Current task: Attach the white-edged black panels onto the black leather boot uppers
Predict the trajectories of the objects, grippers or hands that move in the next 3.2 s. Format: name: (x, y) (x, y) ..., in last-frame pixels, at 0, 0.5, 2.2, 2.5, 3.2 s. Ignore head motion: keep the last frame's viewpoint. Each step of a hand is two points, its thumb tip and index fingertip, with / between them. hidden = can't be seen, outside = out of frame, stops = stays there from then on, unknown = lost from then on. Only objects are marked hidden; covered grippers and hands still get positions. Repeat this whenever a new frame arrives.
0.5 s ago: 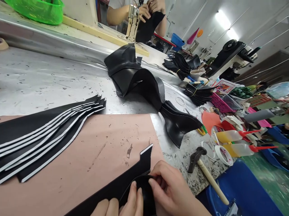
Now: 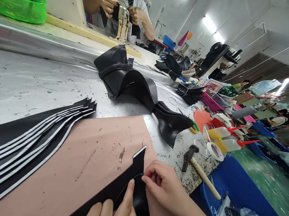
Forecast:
white-edged black panel: (113, 190) (108, 192) outside stops
right hand: (145, 176)/(146, 182) (150, 157)/(153, 156) unknown

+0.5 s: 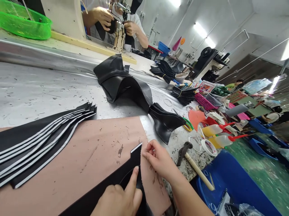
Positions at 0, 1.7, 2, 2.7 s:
white-edged black panel: (108, 184) (57, 206) stops

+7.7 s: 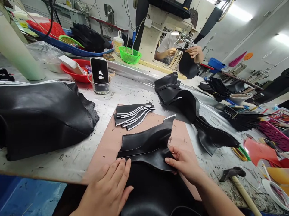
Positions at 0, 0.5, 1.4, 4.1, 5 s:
white-edged black panel: (144, 137) (146, 137) (145, 137) (179, 71) (179, 71)
curved black leather piece: (153, 155) (152, 156) (149, 152) (176, 86) (176, 86)
large black leather boot upper: (154, 192) (158, 195) (163, 193) (190, 100) (190, 100)
left hand: (131, 182)/(130, 164) (144, 189)/(142, 158) (162, 201)/(157, 163) (117, 112)/(120, 111) (119, 132)/(118, 118)
right hand: (163, 158)/(167, 157) (165, 161)/(169, 159) (164, 156)/(171, 155) (191, 62)/(189, 64) (146, 116)/(142, 119)

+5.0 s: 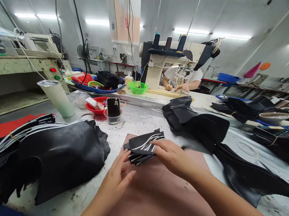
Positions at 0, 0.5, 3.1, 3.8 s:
white-edged black panel: (144, 141) (179, 162) (163, 188) (165, 187)
curved black leather piece: hidden hidden (219, 185) (175, 211)
stack of white-edged black panels: (142, 151) (146, 145) stops
left hand: (130, 169)/(130, 152) (139, 137)/(136, 133) (137, 201)/(141, 200) unknown
right hand: (156, 151)/(153, 154) (184, 159)/(174, 157) (206, 165)/(206, 168) (150, 214)/outside

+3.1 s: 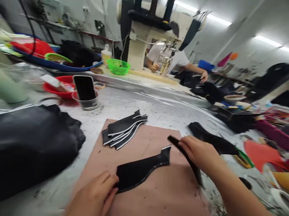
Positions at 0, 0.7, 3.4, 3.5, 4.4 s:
white-edged black panel: (140, 170) (142, 168) (146, 161) (145, 162) (142, 161)
curved black leather piece: (187, 157) (150, 188) (163, 171) (163, 173) (159, 183)
right hand: (179, 143)/(178, 145) (126, 197)/(130, 204) (169, 159)/(170, 162) (168, 159)/(172, 160) (159, 170)/(165, 156)

